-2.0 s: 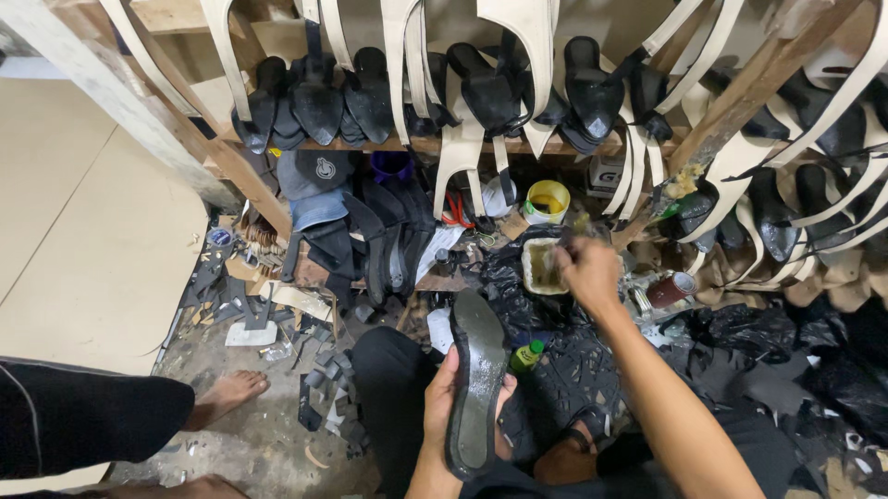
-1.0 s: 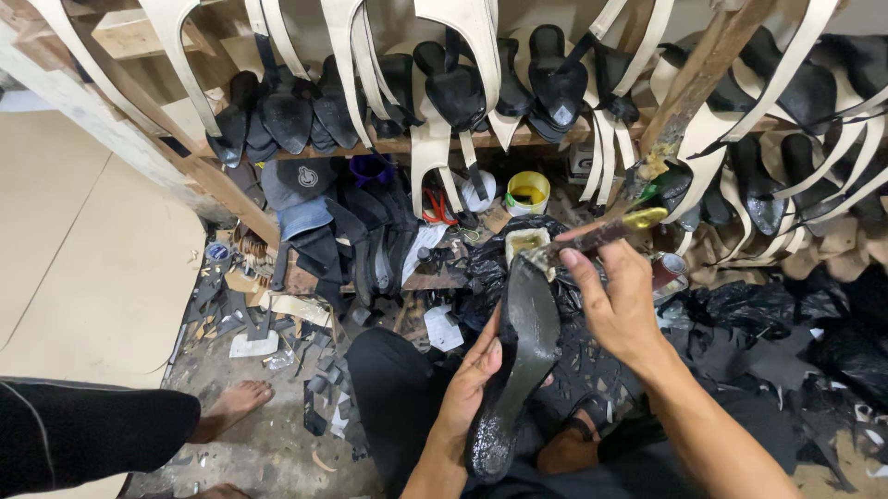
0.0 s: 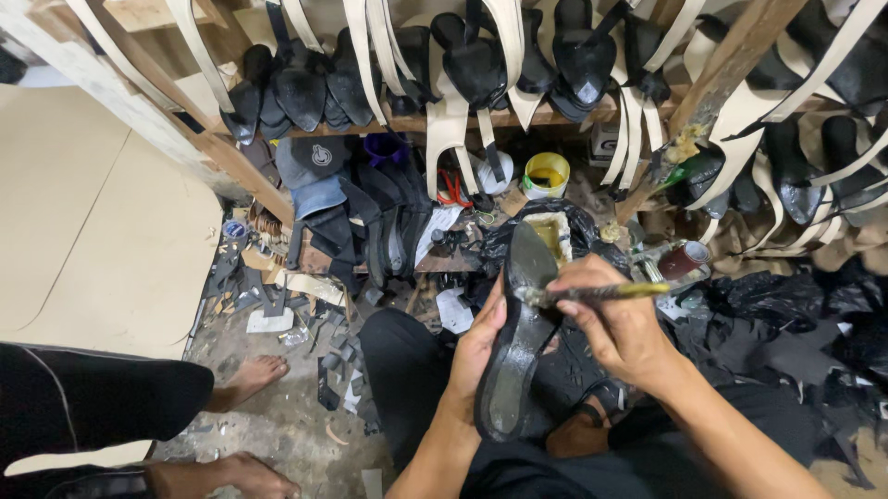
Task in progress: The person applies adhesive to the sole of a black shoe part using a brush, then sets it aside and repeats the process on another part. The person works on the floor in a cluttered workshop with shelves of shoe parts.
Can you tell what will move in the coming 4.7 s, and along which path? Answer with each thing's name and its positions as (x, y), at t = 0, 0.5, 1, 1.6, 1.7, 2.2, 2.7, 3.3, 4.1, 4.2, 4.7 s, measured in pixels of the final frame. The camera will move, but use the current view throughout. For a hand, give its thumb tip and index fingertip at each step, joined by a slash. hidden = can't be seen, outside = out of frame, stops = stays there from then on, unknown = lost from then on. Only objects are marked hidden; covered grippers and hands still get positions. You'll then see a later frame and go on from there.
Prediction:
glue brush with yellow-tipped handle: (594, 292) (573, 329) (563, 383) (557, 387) (576, 334) (602, 253) (602, 248) (539, 413) (629, 325) (631, 327) (704, 345)
black shoe sole: (518, 333) (513, 323) (513, 315) (513, 307) (513, 309) (522, 322) (520, 323) (505, 293) (552, 339) (563, 348) (607, 347)
left hand: (502, 298)/(519, 259) (498, 286)/(514, 246) (497, 278)/(512, 237) (490, 270)/(513, 235) (490, 277)/(510, 239) (506, 291)/(531, 253) (497, 295)/(519, 255) (477, 266)/(494, 235) (529, 300)/(564, 305) (542, 306)/(582, 312) (551, 382)/(574, 358)
right hand: (568, 302)/(558, 285) (577, 329)/(547, 304) (542, 375)/(532, 340) (537, 397)/(521, 364) (551, 341)/(543, 324) (572, 265)/(567, 252) (576, 254)/(573, 240) (526, 386)/(514, 353) (622, 330)/(605, 318) (631, 334)/(613, 321) (696, 348)/(680, 330)

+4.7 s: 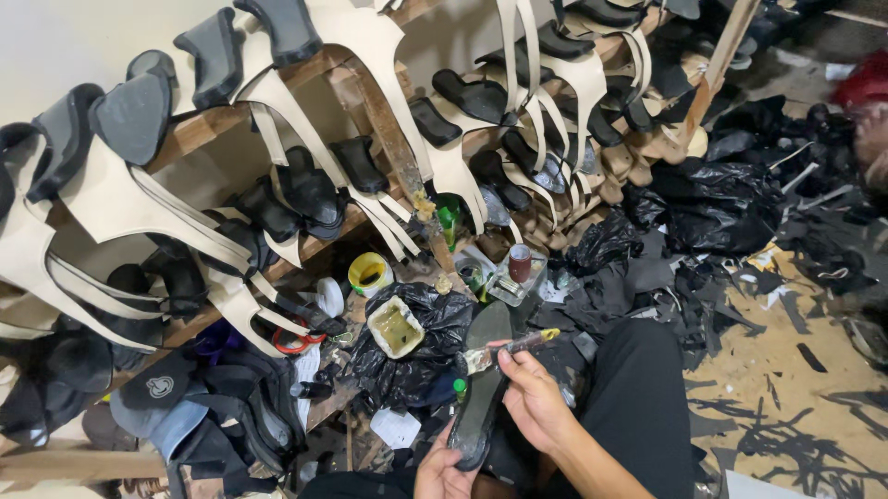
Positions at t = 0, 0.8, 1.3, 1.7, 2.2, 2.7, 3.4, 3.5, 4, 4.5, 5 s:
glue brush with yellow-tipped handle: (511, 347) (612, 324) (673, 224) (664, 221) (660, 214) (648, 214) (644, 210) (642, 211) (618, 219) (552, 243) (420, 351)
black shoe sole: (480, 385) (501, 391) (511, 303) (506, 252) (497, 230) (495, 239) hidden hidden hidden hidden hidden
dark red thread spool: (519, 262) (519, 262) (519, 262) (519, 262) (519, 262) (519, 262) (519, 262) (518, 254) (538, 350) (543, 409) (543, 409)
left hand: (454, 452)/(465, 413) (495, 447)/(510, 407) (514, 334)/(514, 323) (513, 262)/(511, 258) (503, 218)/(499, 218) (496, 238)/(492, 234) (512, 223)/(495, 226) (543, 231)/(510, 222) (566, 320)/(534, 306) (464, 378)/(457, 362) (236, 448)/(206, 451)
right hand: (505, 354)/(490, 347) (604, 324)/(587, 316) (662, 216)/(655, 210) (655, 213)/(645, 210) (652, 211)/(644, 207) (640, 211)/(631, 210) (637, 208)/(628, 206) (636, 208)/(627, 207) (611, 217)/(604, 219) (540, 247)/(535, 246) (411, 363)/(404, 361)

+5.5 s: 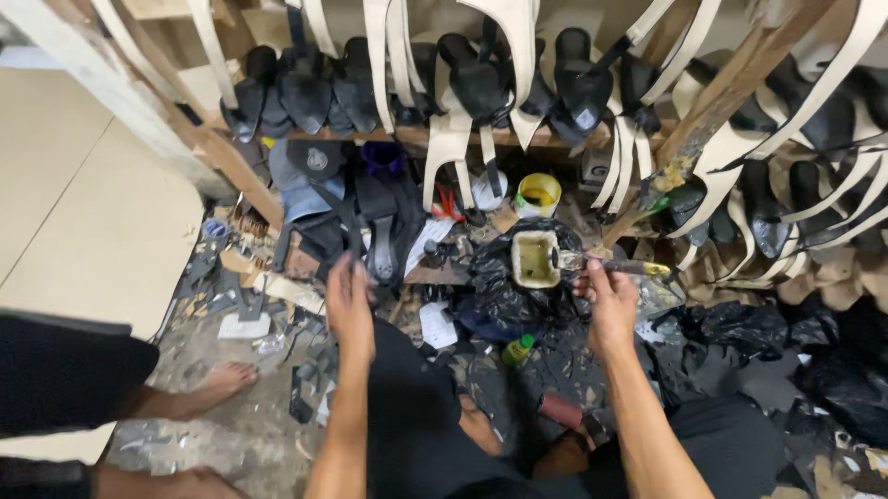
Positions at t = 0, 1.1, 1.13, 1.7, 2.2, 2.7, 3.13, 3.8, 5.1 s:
glue brush with yellow-tipped handle: (613, 265) (584, 238) (586, 241) (567, 266) (636, 297) (649, 301) (699, 288) (729, 330) (648, 349)
black shoe sole: (352, 241) (484, 366) (482, 363) (494, 326) (464, 317) (538, 337) (531, 351) (561, 338) (575, 314)
left hand: (360, 266)/(354, 252) (463, 354)/(492, 345) (459, 353)/(489, 342) (460, 328)/(494, 306) (434, 309)/(457, 285) (509, 323)/(535, 300) (505, 332)/(533, 311) (538, 319)/(564, 299) (546, 303)/(577, 273)
right hand: (591, 260)/(585, 255) (570, 253)/(570, 246) (569, 255)/(571, 248) (541, 318)/(583, 236) (610, 345)/(648, 266) (620, 343)/(667, 269) (658, 327)/(721, 260) (691, 337)/(719, 286) (611, 345)/(612, 326)

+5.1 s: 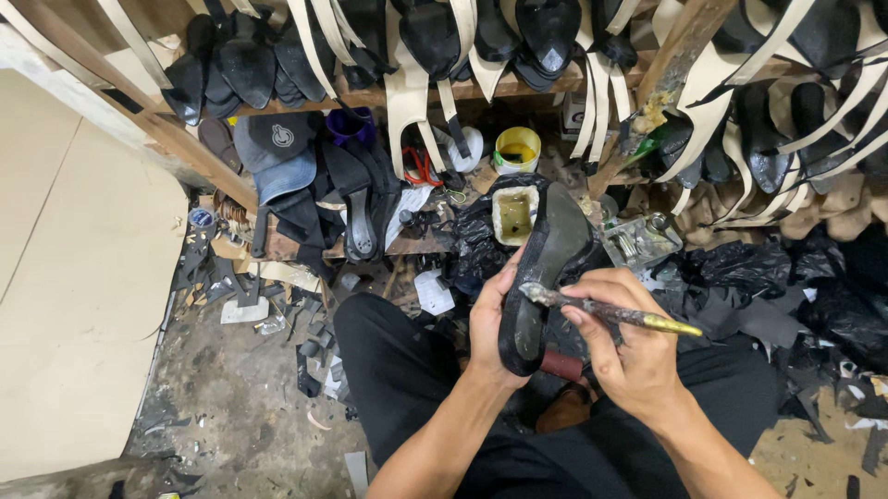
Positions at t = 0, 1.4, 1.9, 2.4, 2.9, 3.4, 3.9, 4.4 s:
glue brush with yellow-tipped handle: (610, 310) (581, 419) (526, 444) (589, 394) (686, 240) (577, 280) (531, 322) (544, 222)
black shoe sole: (541, 277) (527, 253) (534, 257) (515, 255) (528, 276) (448, 291) (420, 283) (399, 303)
left hand: (510, 269)/(542, 234) (489, 244)/(528, 220) (494, 249)/(537, 222) (484, 246)/(520, 207) (470, 253)/(517, 252) (417, 281)/(428, 233) (394, 299)/(396, 264) (360, 291)/(392, 256)
right hand: (573, 309)/(572, 290) (540, 401)/(537, 384) (514, 427)/(507, 408) (553, 385)/(550, 366) (667, 255)/(675, 213) (535, 302)/(565, 258) (496, 324)/(503, 294) (525, 226)/(528, 218)

